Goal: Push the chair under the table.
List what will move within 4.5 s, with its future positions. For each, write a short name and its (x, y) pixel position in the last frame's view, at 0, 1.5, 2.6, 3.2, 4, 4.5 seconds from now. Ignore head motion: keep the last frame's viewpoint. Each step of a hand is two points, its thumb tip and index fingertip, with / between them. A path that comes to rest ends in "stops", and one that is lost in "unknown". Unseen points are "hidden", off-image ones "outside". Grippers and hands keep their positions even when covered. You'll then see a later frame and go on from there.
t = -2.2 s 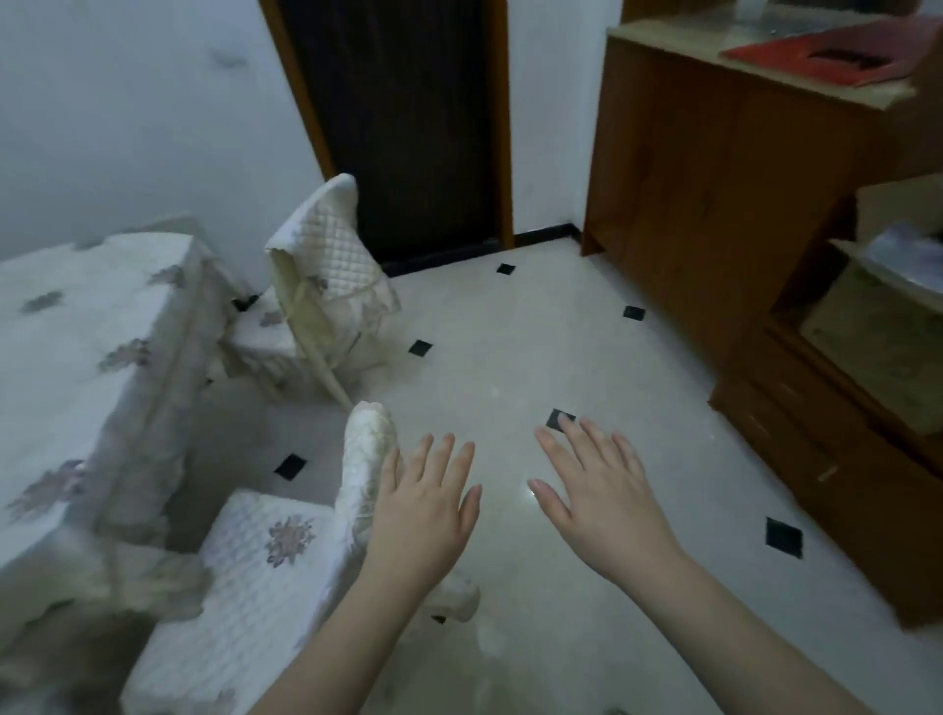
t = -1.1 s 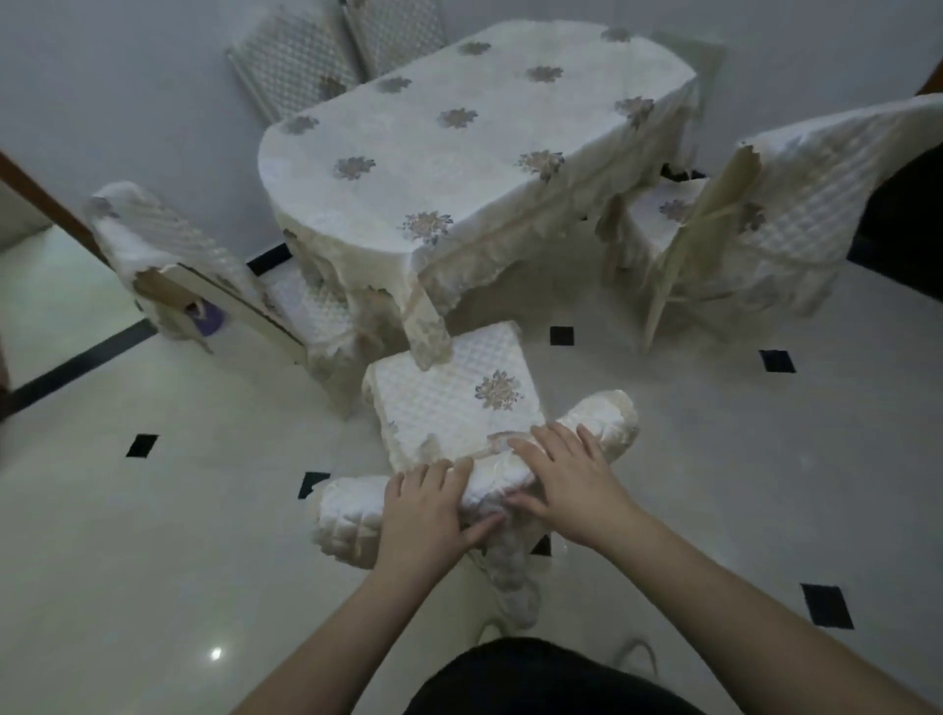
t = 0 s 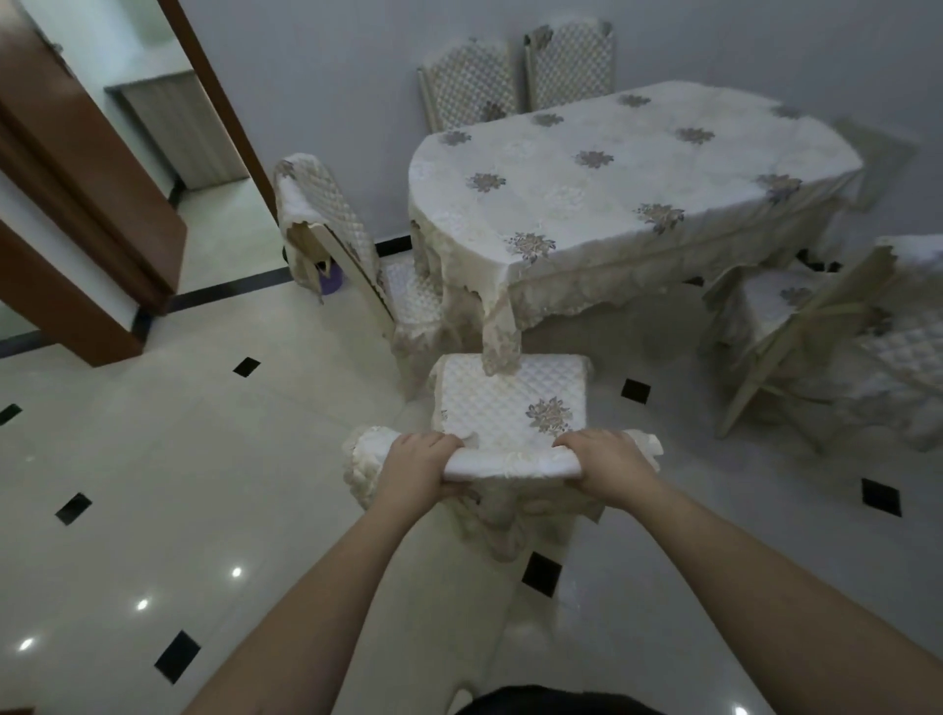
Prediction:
chair with white quilted cover: (508, 450) (582, 480) (666, 420) (689, 398) (722, 381) (715, 369)
left hand: (466, 493)/(455, 463) (520, 507)/(517, 500) (649, 445)/(633, 427) (694, 424)/(674, 410) (712, 403)/(686, 385) (693, 382)/(669, 370)
right hand: (566, 471)/(551, 446) (715, 536)/(692, 503) (754, 447)/(754, 424) (797, 415)/(787, 394) (807, 384)/(795, 369) (802, 362)/(786, 346)

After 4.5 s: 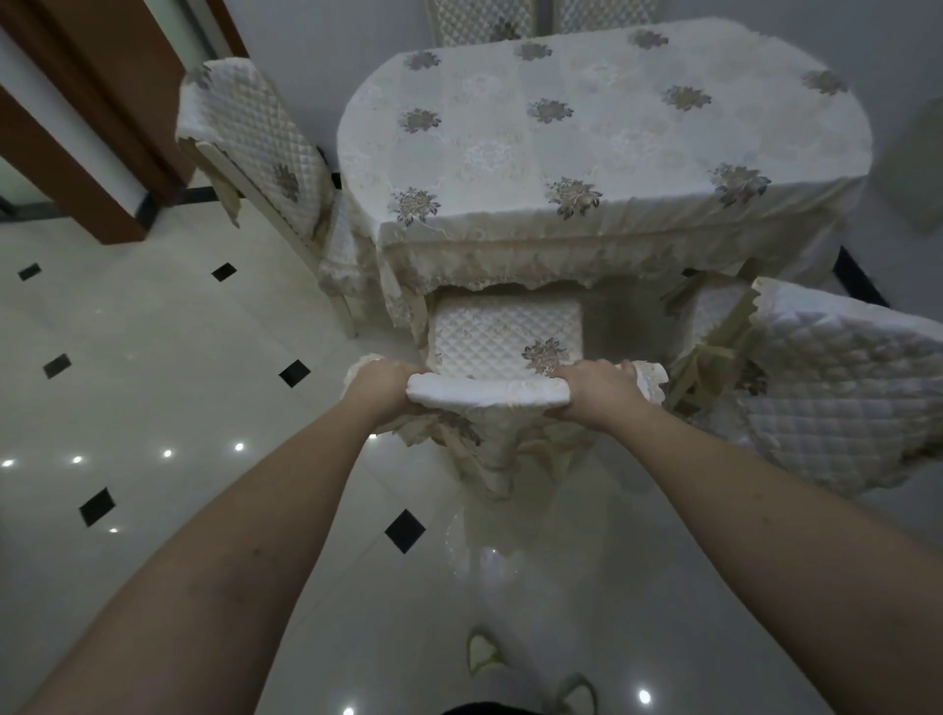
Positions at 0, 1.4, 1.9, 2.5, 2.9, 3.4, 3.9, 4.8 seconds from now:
chair with white quilted cover: (495, 391) (517, 342) (527, 337) (521, 337) (525, 350) (519, 347) (521, 348) (503, 348)
left hand: (432, 401)/(429, 381) (464, 319)/(461, 304) (475, 314)/(471, 297) (473, 311)/(467, 297) (478, 331)/(472, 326) (475, 328)/(465, 315) (482, 334)/(468, 295) (708, 401)/(707, 336)
right hand: (543, 411)/(551, 387) (563, 319)/(572, 299) (570, 308)/(576, 288) (593, 297)/(578, 286) (613, 316)/(600, 312) (603, 306)/(592, 297) (599, 320)/(587, 278) (857, 442)/(895, 394)

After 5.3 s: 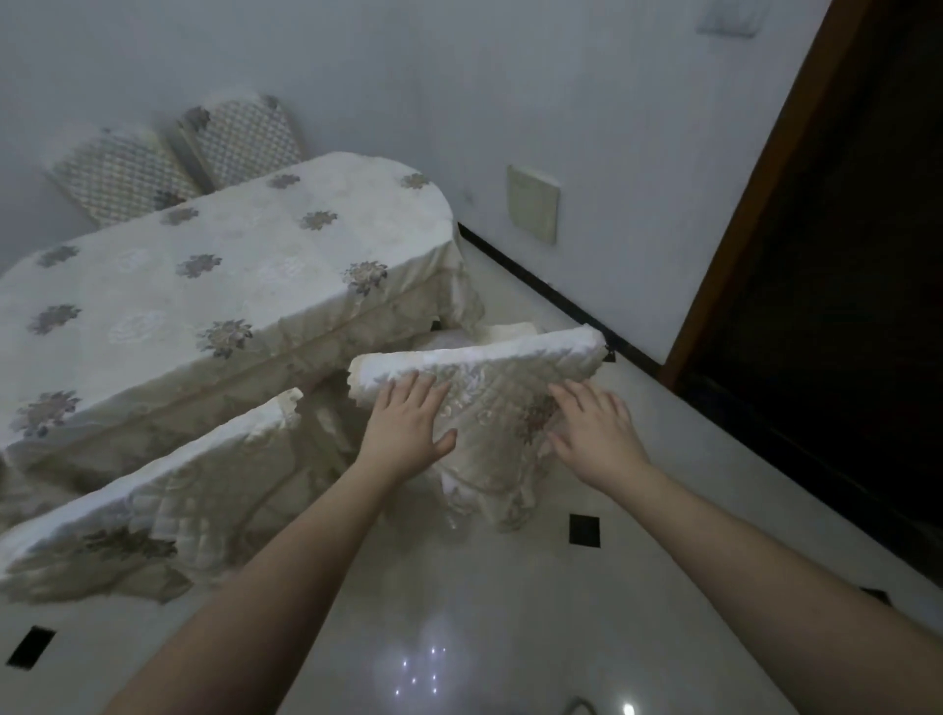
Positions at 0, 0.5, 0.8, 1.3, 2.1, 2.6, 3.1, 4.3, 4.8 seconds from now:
chair with white quilted cover: (486, 413) (481, 411) (486, 423) (493, 425) (484, 428) (485, 451) (473, 469) (442, 445) (447, 418)
left hand: (455, 429)/(442, 385) (434, 403)/(423, 346) (430, 396)/(428, 355) (432, 380)/(428, 369) (416, 401)/(421, 399) (433, 450)/(438, 440) (433, 484)/(440, 471) (392, 428)/(390, 420) (385, 390)/(386, 381)
right hand: (547, 426)/(554, 376) (522, 382)/(519, 322) (526, 366)/(526, 351) (518, 370)/(519, 355) (530, 389)/(520, 378) (554, 421)/(535, 409) (555, 432)/(533, 422) (494, 376)/(476, 370) (482, 343)/(469, 341)

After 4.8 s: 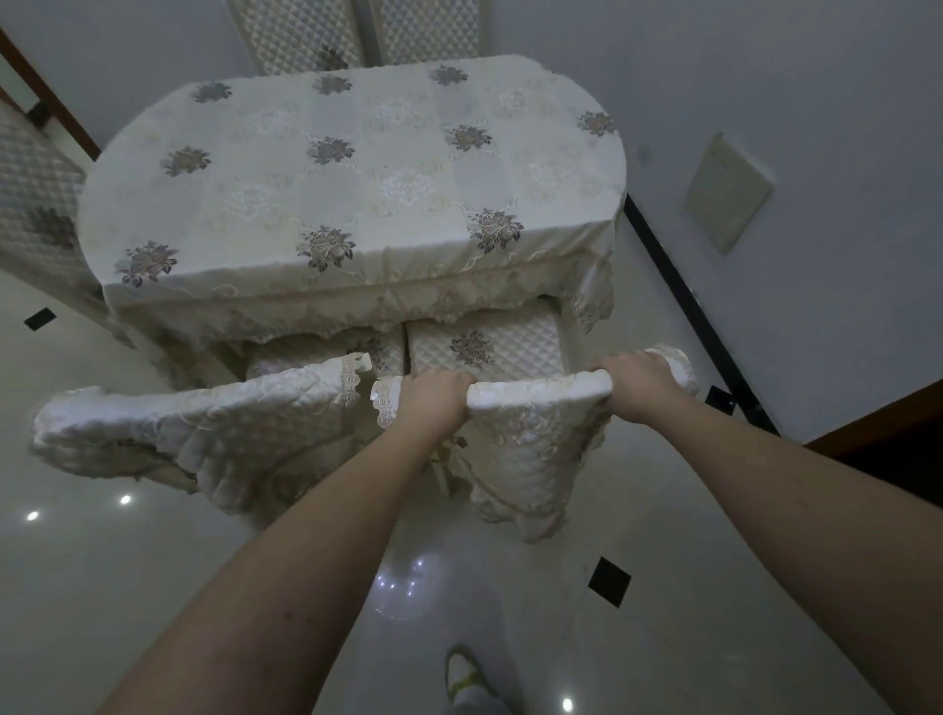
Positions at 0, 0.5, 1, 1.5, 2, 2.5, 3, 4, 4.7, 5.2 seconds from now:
chair with white quilted cover: (519, 416) (515, 396) (520, 386) (524, 388) (525, 392) stops
left hand: (464, 402)/(470, 390) (462, 375)/(466, 367) (464, 365)/(460, 352) (457, 364)/(459, 351) (459, 371)/(461, 355) (455, 376)/(464, 363) (458, 374)/(463, 361) (477, 380)/(470, 344) (457, 371)/(467, 341) (462, 368)/(468, 340)
right hand: (604, 392)/(588, 381) (589, 365)/(577, 351) (590, 353)/(576, 336) (593, 349)/(574, 334) (592, 354)/(577, 341) (590, 361)/(578, 342) (596, 357)/(579, 340) (595, 358)/(577, 333) (606, 350)/(591, 338) (609, 352)/(588, 332)

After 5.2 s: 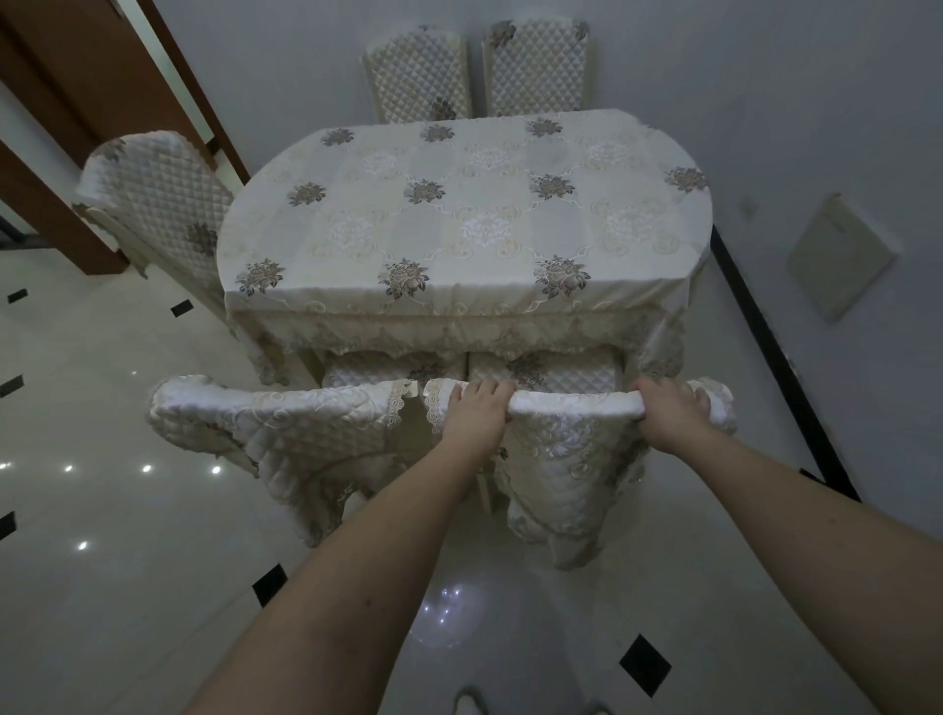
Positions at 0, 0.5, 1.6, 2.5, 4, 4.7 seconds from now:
chair with white quilted cover: (567, 445) (561, 451) (554, 462) (554, 462) hidden hidden
left hand: (498, 409)/(509, 383) (508, 414)/(506, 388) (514, 478)/(508, 415) outside outside outside
right hand: (651, 416)/(633, 392) (632, 438)/(648, 380) (654, 543)/(672, 492) outside outside outside

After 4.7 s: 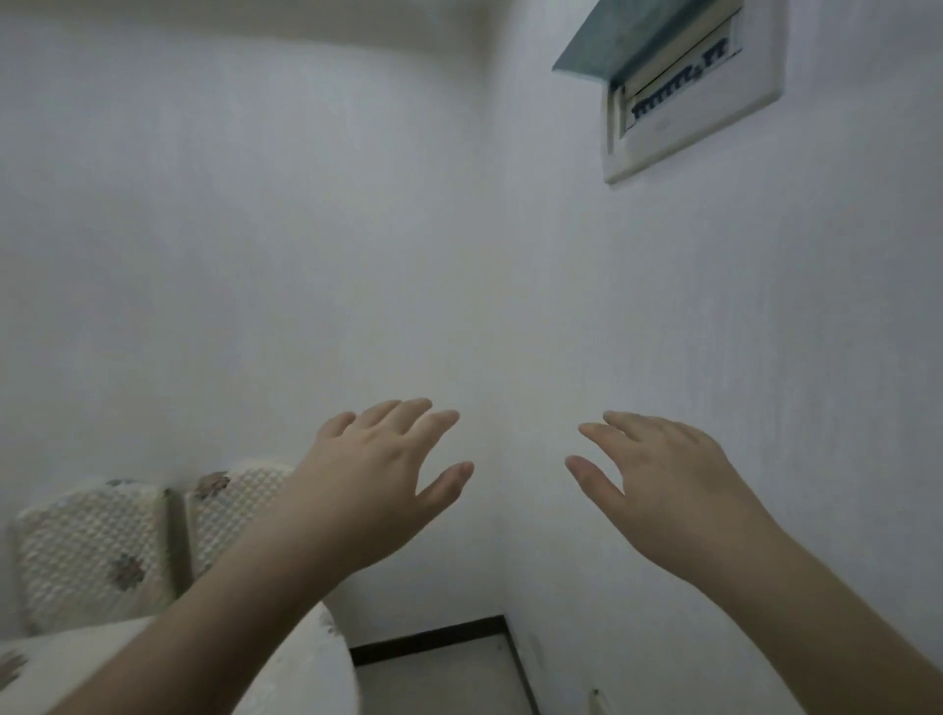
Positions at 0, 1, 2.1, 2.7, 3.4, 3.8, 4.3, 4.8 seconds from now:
chair with white quilted cover: (233, 516) (233, 516) (233, 516) (233, 516) (233, 516) (233, 516) (259, 514) (250, 523)
left hand: (474, 459)/(466, 395) (416, 376)/(403, 350) (366, 381)/(352, 369) (295, 406)/(280, 396) (270, 435)/(253, 438) (258, 457)/(239, 459) (247, 463)/(239, 466) (231, 471)/(223, 478)
right hand: (571, 450)/(574, 412) (462, 372)/(460, 359) (390, 381)/(391, 377) (307, 403)/(305, 395) (284, 440)/(283, 428) (278, 459)/(277, 452) (280, 471)/(277, 461) (269, 478)/(264, 469)

